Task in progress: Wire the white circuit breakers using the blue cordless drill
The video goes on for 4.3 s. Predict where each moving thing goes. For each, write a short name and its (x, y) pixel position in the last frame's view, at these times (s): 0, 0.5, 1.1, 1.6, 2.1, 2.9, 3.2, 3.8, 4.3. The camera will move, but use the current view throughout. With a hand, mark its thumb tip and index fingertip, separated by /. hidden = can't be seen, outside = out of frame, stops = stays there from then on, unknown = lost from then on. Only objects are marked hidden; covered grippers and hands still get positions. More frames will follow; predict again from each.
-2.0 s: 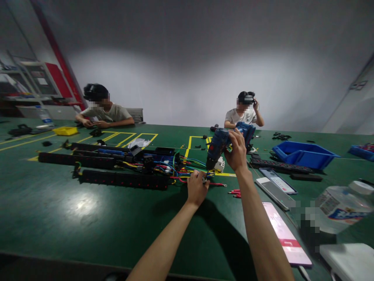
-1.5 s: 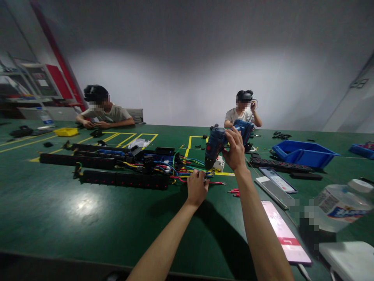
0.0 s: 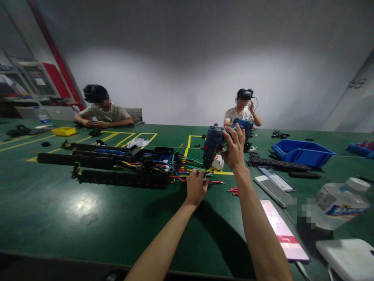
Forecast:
right hand: (225, 147)/(220, 130) (224, 148)/(215, 132) (230, 147)/(222, 133) (228, 149)/(221, 137) stops

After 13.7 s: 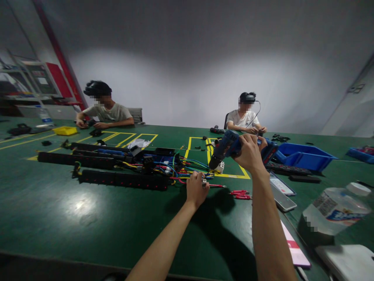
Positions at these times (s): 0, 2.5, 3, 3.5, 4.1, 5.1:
blue cordless drill: (240, 147) hidden hidden (245, 158) stops
left hand: (206, 182)/(204, 177) (208, 181)/(196, 164) (208, 181)/(197, 164) (208, 180)/(198, 164) (208, 177)/(202, 166) (168, 155)/(167, 151)

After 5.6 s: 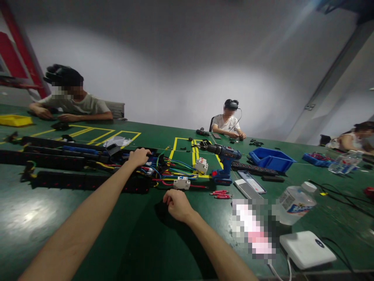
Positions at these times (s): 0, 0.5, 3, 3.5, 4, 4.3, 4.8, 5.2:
long black socket strip with colored wires: (93, 147) (93, 147) (108, 148) (113, 146) (117, 144) (115, 143) (112, 140) (116, 135)
left hand: (148, 156)/(151, 154) (147, 156)/(152, 154) (163, 159)/(163, 154) unknown
right hand: (173, 204)/(165, 203) (173, 204)/(164, 204) (162, 209)/(159, 204) (161, 209)/(159, 204) (162, 209)/(160, 204) stops

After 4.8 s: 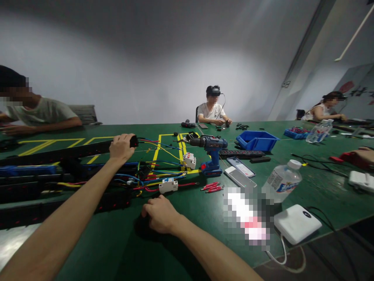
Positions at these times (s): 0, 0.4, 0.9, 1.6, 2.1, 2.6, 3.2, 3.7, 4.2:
long black socket strip with colored wires: (64, 153) (67, 147) (40, 158) (38, 173) (42, 172) (21, 182) (11, 184) (14, 188) (17, 188)
left hand: (135, 145)/(134, 135) (129, 137)/(124, 126) (107, 154)/(92, 139) (105, 181)/(101, 166) (80, 182)/(58, 166) (29, 186)/(45, 175) (41, 184)/(58, 175) (59, 181)/(69, 176) (30, 192)/(69, 176)
right hand: (149, 218)/(145, 215) (150, 217)/(145, 215) (156, 213)/(146, 214) (151, 176)/(136, 179) (122, 192)/(121, 174) (87, 219)/(77, 200) (86, 243)/(86, 227) (67, 210)/(90, 186) (69, 210)/(89, 200)

